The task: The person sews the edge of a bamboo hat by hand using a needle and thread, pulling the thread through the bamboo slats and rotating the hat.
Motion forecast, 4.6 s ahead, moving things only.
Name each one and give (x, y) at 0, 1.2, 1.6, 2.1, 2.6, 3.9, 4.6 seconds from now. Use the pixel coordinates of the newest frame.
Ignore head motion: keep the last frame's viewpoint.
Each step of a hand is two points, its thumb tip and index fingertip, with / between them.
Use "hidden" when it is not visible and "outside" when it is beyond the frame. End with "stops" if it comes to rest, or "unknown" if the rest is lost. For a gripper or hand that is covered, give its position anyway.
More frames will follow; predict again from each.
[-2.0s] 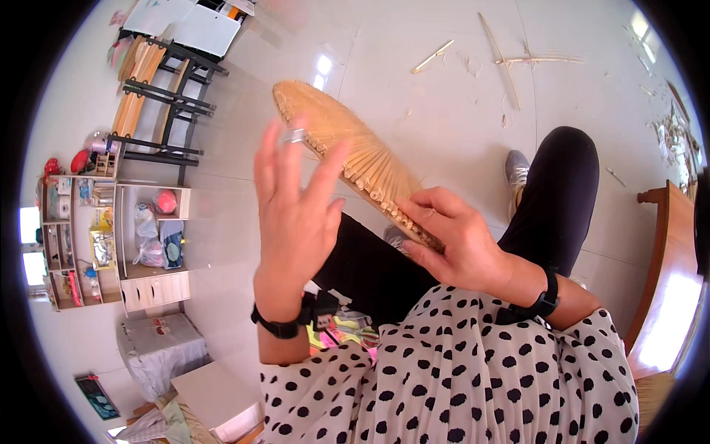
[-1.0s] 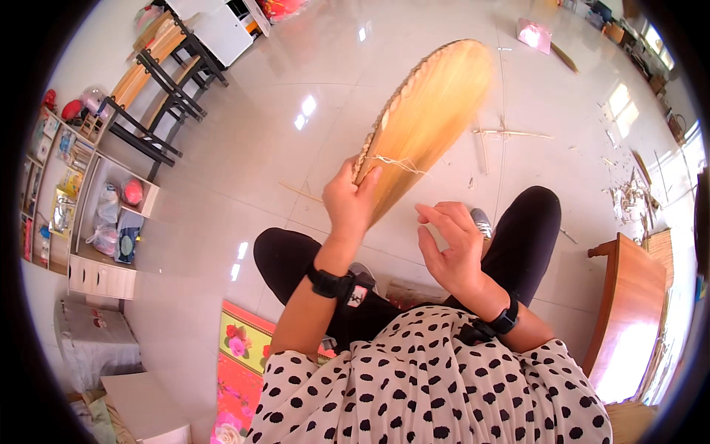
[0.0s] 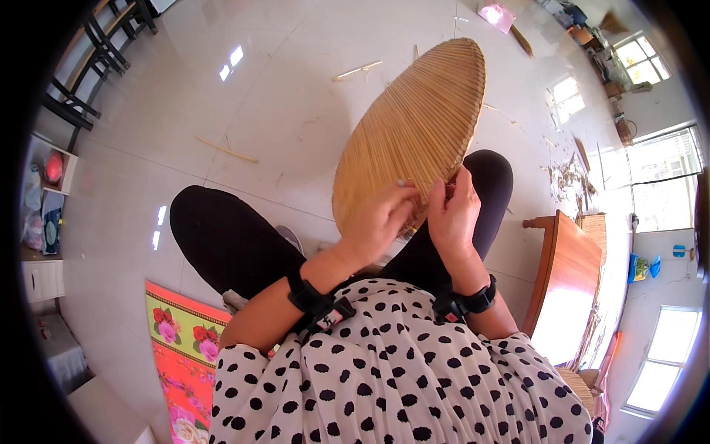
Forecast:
round bamboo hat: (408, 139) (379, 131) (365, 126) (366, 126) (375, 125) (367, 138) (368, 138)
needle with white thread: hidden (385, 208) (365, 175) (398, 170) (131, 193) (104, 230) (384, 187)
left hand: (408, 207)/(410, 189) (337, 237)/(325, 238) (345, 167)/(351, 169) (392, 190)/(400, 189) (113, 180)/(119, 160) (71, 227)/(75, 207) (356, 201)/(365, 188)
right hand: (435, 181)/(446, 170) (430, 196)/(438, 170) (420, 196)/(426, 168) (425, 190)/(429, 164) (433, 168)/(440, 144) (405, 182)/(418, 150) (407, 197)/(420, 174)

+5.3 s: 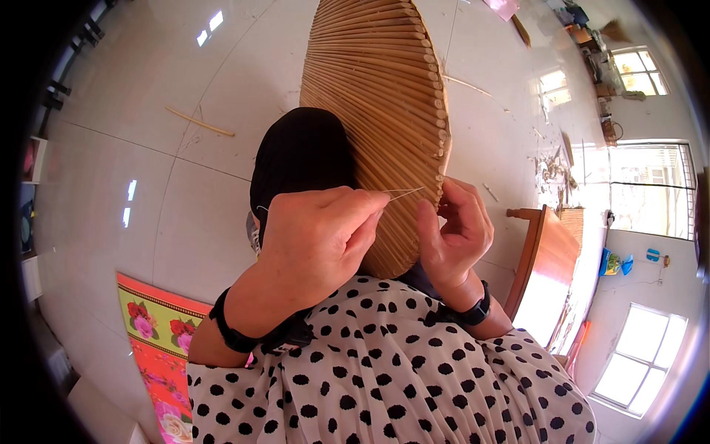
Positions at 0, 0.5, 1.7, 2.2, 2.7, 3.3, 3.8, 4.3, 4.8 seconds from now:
round bamboo hat: (383, 128) (384, 128) (374, 108) (371, 95) (377, 85) (385, 86) (389, 87) (385, 85) (395, 87)
needle with white thread: (404, 194) (405, 193) (376, 201) (349, 210) (329, 218) (340, 214) (344, 210) (360, 195) (352, 206)
left hand: (369, 207)/(384, 194) (369, 206)/(385, 193) (348, 218)/(364, 199) (322, 243)/(354, 199) (310, 238)/(324, 218) (327, 215)/(339, 204) (336, 208)/(340, 199) (355, 192)/(355, 187) (343, 197)/(345, 188)
right hand: (417, 200)/(439, 180) (415, 201)/(436, 181) (382, 215)/(413, 185) (368, 230)/(398, 192) (369, 235)/(394, 197) (374, 228)/(401, 193) (376, 225)/(403, 192) (373, 222)/(400, 185) (386, 221)/(404, 191)

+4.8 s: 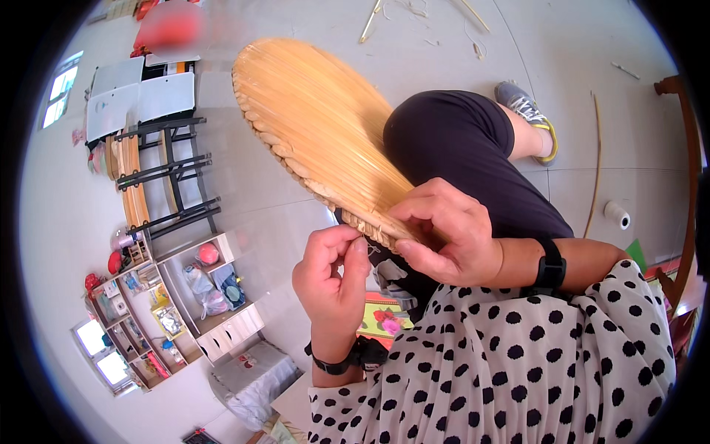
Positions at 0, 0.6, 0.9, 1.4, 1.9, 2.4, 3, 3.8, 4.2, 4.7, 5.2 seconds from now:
round bamboo hat: (324, 135) (318, 137) (314, 143) (314, 140) (323, 179) (371, 97) (350, 95) (350, 153) (355, 146) (381, 130) (379, 135)
needle with white thread: (369, 242) (373, 236) (388, 185) (393, 174) (351, 268) (354, 133) hidden hidden (421, 221) (282, 269) (282, 255)
left hand: (357, 240)/(353, 234) (362, 238)/(360, 239) (365, 226)/(358, 228) (363, 223)/(341, 203) (304, 196)/(321, 164) (306, 167)/(287, 159) (441, 160)/(382, 119) (407, 194)/(408, 203) (412, 243)/(395, 250) (284, 270)/(280, 259) (259, 271)/(252, 260)
right hand: (401, 244)/(398, 213) (397, 247)/(382, 205) (399, 243)/(382, 203) (403, 239)/(385, 199) (409, 250)/(381, 216) (416, 241)/(381, 228) (390, 129)/(393, 90) (429, 189)/(427, 169) (451, 161)/(451, 141) (461, 141)/(462, 114) (452, 157)/(453, 129)

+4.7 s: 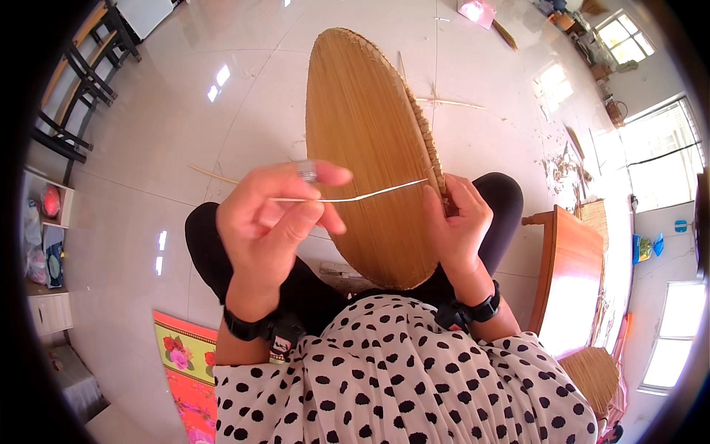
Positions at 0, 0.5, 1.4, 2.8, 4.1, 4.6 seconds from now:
round bamboo hat: (372, 159) (372, 160) (359, 159) (387, 153) (374, 159) (374, 158)
needle with white thread: (305, 200) (204, 218) (377, 225) (336, 217) (409, 198) (409, 199)
left hand: (312, 200)/(310, 189) (166, 222)/(166, 204) (374, 236)/(375, 237) (312, 189)/(323, 189) (376, 219)/(388, 201) (374, 221)/(387, 201)
right hand: (425, 190)/(434, 175) (417, 196)/(426, 180) (390, 216)/(404, 194) (419, 208)/(431, 180) (426, 210)/(442, 189) (423, 212)/(439, 190)

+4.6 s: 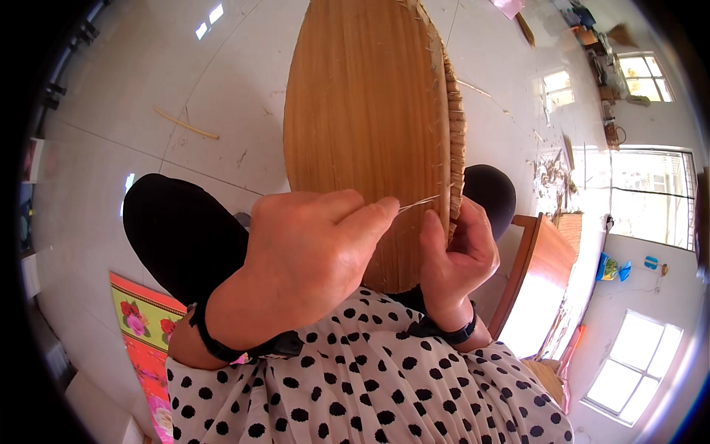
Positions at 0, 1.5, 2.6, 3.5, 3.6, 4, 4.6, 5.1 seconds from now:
round bamboo hat: (373, 133) (309, 129) (313, 118) (319, 119) (321, 119) (333, 120) (332, 117) (311, 117)
needle with white thread: (415, 204) (331, 241) (304, 247) (310, 255) (307, 255) (306, 249) (317, 245) (316, 238)
left hand: (363, 223)/(386, 203) (292, 258)/(306, 249) (289, 248)/(296, 240) (299, 242)/(300, 233) (297, 242)/(297, 232) (293, 241)/(293, 233) (310, 228)/(295, 230) (298, 232)/(302, 213)
right hand: (420, 213)/(447, 192) (354, 256)/(374, 210) (338, 271)/(356, 214) (333, 268)/(354, 216) (335, 267)/(356, 214) (345, 257)/(368, 210) (343, 260)/(363, 212) (334, 251)/(348, 211)

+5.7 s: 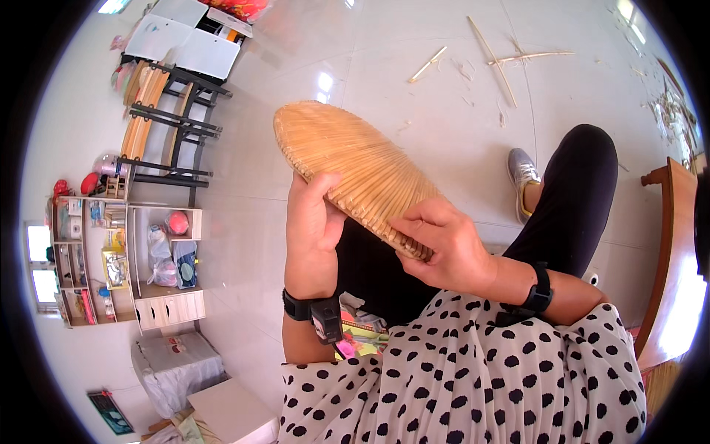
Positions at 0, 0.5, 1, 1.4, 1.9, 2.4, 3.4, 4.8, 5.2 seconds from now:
round bamboo hat: (361, 175) (316, 129) (380, 133) (450, 129) (465, 147) (434, 137) (409, 132) (419, 141) (417, 136)
small striped cloth: (353, 301) (353, 301) (353, 301) (353, 301) (353, 301) (353, 301) (353, 301) (391, 153) (437, 212)
left hand: (331, 165)/(328, 141) (271, 217)/(253, 179) (326, 193)/(314, 166) (407, 205)/(430, 212) (482, 215)/(476, 182) (465, 161)/(464, 154) (449, 166)/(441, 162) (396, 192)/(393, 179) (432, 196)/(428, 188)
right hand: (409, 254)/(396, 224) (438, 239)/(423, 230) (454, 172)/(443, 171) (491, 134)/(484, 138) (501, 100)/(506, 112) (454, 91)/(467, 101) (460, 157)/(465, 148) (452, 177)/(462, 171) (448, 189)/(464, 190)

